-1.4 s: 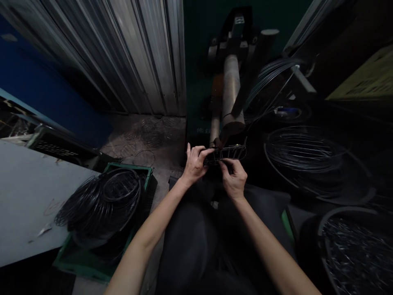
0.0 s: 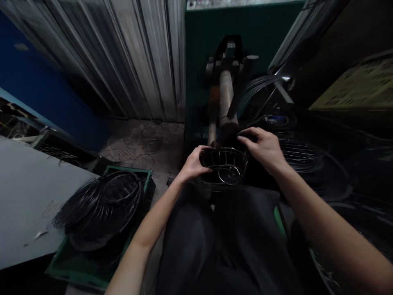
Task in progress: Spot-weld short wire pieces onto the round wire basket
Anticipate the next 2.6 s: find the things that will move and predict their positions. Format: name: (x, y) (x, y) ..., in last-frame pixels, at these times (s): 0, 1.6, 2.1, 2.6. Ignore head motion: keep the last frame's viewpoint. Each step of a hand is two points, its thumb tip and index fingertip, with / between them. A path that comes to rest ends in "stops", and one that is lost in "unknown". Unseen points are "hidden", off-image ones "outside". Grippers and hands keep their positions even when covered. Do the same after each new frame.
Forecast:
round wire basket: (223, 166) hidden hidden (232, 202)
right hand: (239, 136)/(239, 135) (356, 245)/(365, 245) (371, 257)/(366, 255) unknown

